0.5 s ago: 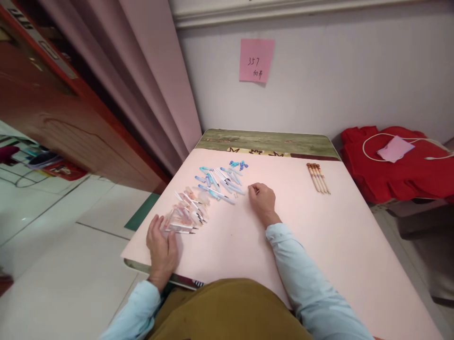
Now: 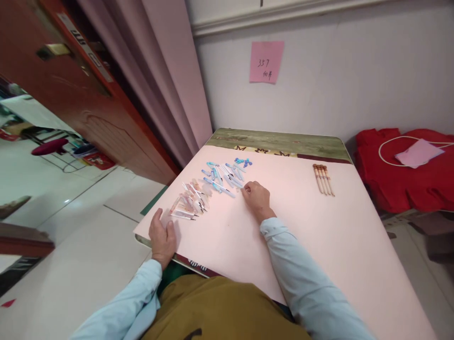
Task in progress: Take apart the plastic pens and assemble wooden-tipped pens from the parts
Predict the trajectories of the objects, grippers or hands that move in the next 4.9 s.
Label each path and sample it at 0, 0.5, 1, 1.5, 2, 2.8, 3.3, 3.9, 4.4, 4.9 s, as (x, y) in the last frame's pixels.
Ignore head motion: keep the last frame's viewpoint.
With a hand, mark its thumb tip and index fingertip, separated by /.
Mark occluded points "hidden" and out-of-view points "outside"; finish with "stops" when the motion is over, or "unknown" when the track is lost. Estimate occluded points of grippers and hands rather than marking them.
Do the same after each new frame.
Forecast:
light blue pen barrel: (235, 184) (241, 180) (247, 181) (241, 184) (242, 182) (240, 181) (242, 183) (240, 183) (242, 183) (238, 181)
left hand: (171, 222)/(161, 209) (169, 221)/(159, 209) (168, 223)/(158, 210) (168, 224)/(161, 210) (174, 223)/(163, 210) (173, 224)/(161, 212) (173, 224)/(161, 211) (174, 223)/(161, 210) (174, 221)/(160, 209) (201, 200)/(199, 188)
right hand: (244, 189)/(245, 190) (251, 183)/(251, 185) (256, 183)/(254, 181) (249, 189)/(249, 188) (251, 186)/(251, 189) (250, 184)/(252, 188) (251, 184)/(253, 189) (250, 184)/(251, 186) (251, 187)/(250, 184) (246, 187)/(246, 187)

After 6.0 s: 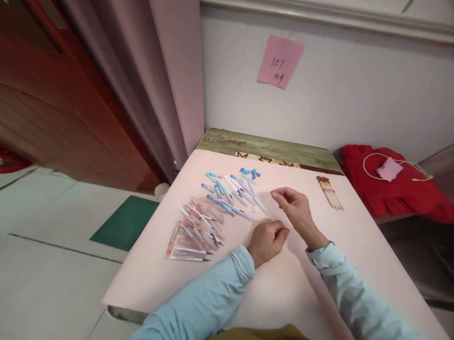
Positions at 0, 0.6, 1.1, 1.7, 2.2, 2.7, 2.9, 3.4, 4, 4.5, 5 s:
light blue pen barrel: (260, 204) (260, 204) (260, 204) (260, 204) (260, 204) (258, 194) (275, 201) (264, 207) (247, 209) (251, 209) (264, 213)
left hand: (287, 230)/(283, 240) (294, 239)/(288, 247) (293, 237)/(290, 247) (292, 237)/(286, 247) (292, 237)/(290, 246) (283, 220)/(280, 229) (276, 211)/(275, 213) (265, 207)/(271, 212) (248, 212)/(254, 214) (253, 213)/(254, 216) (265, 217)/(266, 217)
right hand: (271, 196)/(271, 198) (272, 177)/(270, 179) (252, 177)/(249, 179) (249, 197)/(247, 201) (252, 191)/(252, 195) (265, 206)/(268, 208) (274, 206)/(275, 207) (267, 189)/(265, 192) (239, 180)/(239, 179) (238, 182)/(237, 178) (272, 192)/(270, 190)

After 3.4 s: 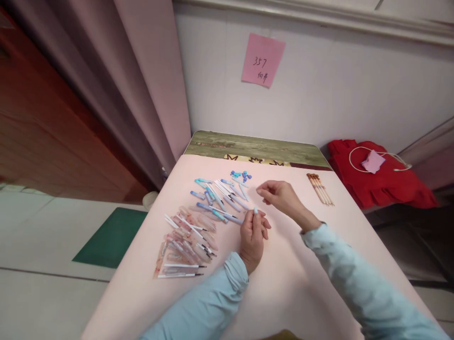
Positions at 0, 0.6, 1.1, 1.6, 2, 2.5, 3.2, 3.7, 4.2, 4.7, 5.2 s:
light blue pen barrel: (255, 214) (237, 218) (241, 218) (257, 222) (261, 226) (261, 225) (264, 226) (267, 229) (264, 231) (264, 233) (259, 222)
white pen refill: hidden hidden hidden (263, 196) (266, 200) (265, 200) (267, 200) (267, 203) (259, 211) (255, 212) hidden
left hand: (257, 214)/(263, 218) (239, 221)/(246, 221) (244, 221)/(247, 224) (257, 224)/(259, 224) (260, 227)/(261, 226) (260, 226)/(260, 226) (261, 227)/(264, 227) (265, 230)/(266, 230) (260, 226)/(262, 226) (258, 223)/(257, 215) (255, 221)/(248, 218)
right hand: (258, 194)/(257, 197) (230, 186)/(229, 184) (228, 188)/(228, 183) (262, 198)/(260, 195) (266, 202)/(265, 198) (263, 203)/(263, 200) (264, 208)/(265, 209) (263, 212)/(266, 214) (269, 204)/(261, 193) (271, 220)/(265, 225) (257, 235)/(258, 230)

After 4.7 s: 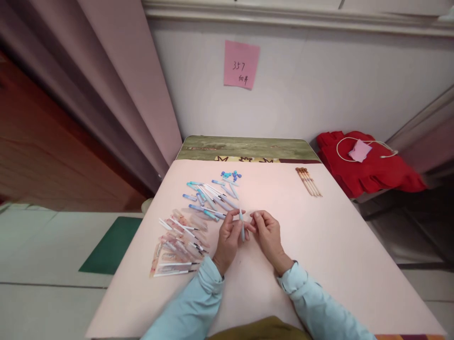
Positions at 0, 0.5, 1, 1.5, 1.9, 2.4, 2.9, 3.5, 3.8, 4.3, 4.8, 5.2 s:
light blue pen barrel: (242, 226) (239, 216) (236, 208) (235, 210) (255, 197) stops
left hand: (242, 218)/(243, 210) (239, 216)/(234, 214) (239, 212)/(236, 212) (234, 214)/(229, 210) (179, 207)/(180, 208) (181, 208)/(182, 209) (188, 207)/(195, 205) (193, 207)/(198, 210) (195, 206)/(199, 208) (196, 205)/(199, 209) (194, 204)/(200, 205) (208, 210)/(210, 209)
right hand: (256, 214)/(252, 219) (243, 229)/(244, 224) (244, 220)/(243, 219) (240, 223)/(240, 222) (261, 203)/(260, 201) (227, 190)/(227, 193) (225, 186)/(224, 187) (239, 186)/(237, 188) (231, 188)/(229, 190) (226, 187)/(226, 189) (228, 186)/(228, 188) (242, 198)/(239, 194)

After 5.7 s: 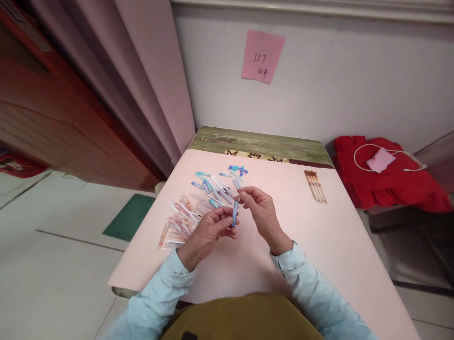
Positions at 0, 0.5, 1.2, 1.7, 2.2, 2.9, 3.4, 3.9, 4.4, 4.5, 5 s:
translucent blue pen cap: (235, 214) (236, 214) (228, 212) (227, 223) (225, 226) (221, 218) (220, 213) (226, 212) (226, 218) (228, 220) (228, 221)
left hand: (235, 219)/(236, 216) (235, 219)/(238, 216) (222, 207)/(223, 207) (223, 215)/(224, 216) (220, 221)/(221, 219) (215, 215)/(215, 214) (214, 209)/(215, 210) (220, 207)/(219, 208) (221, 210)/(220, 214) (223, 212)/(222, 216) (224, 216)/(223, 219)
right hand: (243, 192)/(238, 192) (241, 198)/(238, 198) (238, 216)/(235, 214) (238, 220)/(238, 219) (245, 208)/(243, 207) (240, 206)/(241, 210) (244, 203)/(243, 208) (234, 217)/(236, 223) (233, 222)/(239, 231) (232, 223)/(238, 232) (231, 224)/(236, 225)

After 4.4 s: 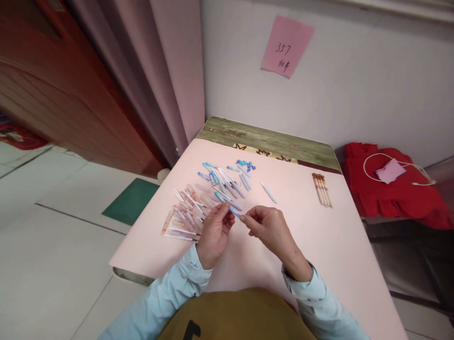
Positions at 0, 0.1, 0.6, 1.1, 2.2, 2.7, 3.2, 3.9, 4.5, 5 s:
light blue pen barrel: (269, 193) (269, 193) (269, 193) (269, 193) (267, 189) (267, 190) (246, 210) (250, 208) (249, 210) (244, 208)
translucent blue pen cap: (235, 212) (236, 213) (236, 215) (236, 215) (232, 214) (221, 197) (224, 199) (232, 200) (228, 198) (228, 198)
left hand: (230, 203)/(228, 206) (231, 205)/(229, 209) (231, 209)/(230, 212) (232, 209)/(231, 212) (229, 208)/(229, 210) (215, 194)/(215, 193) (217, 193)/(218, 192) (227, 194)/(225, 194) (235, 197)/(231, 197) (234, 197)/(233, 198)
right hand: (242, 216)/(247, 225) (241, 217)/(246, 226) (240, 217)/(244, 219) (242, 218)/(240, 218) (265, 200)/(263, 200) (270, 196)/(271, 197) (255, 216)/(252, 213) (258, 211)/(254, 208) (256, 214)/(255, 212) (254, 211)/(254, 205)

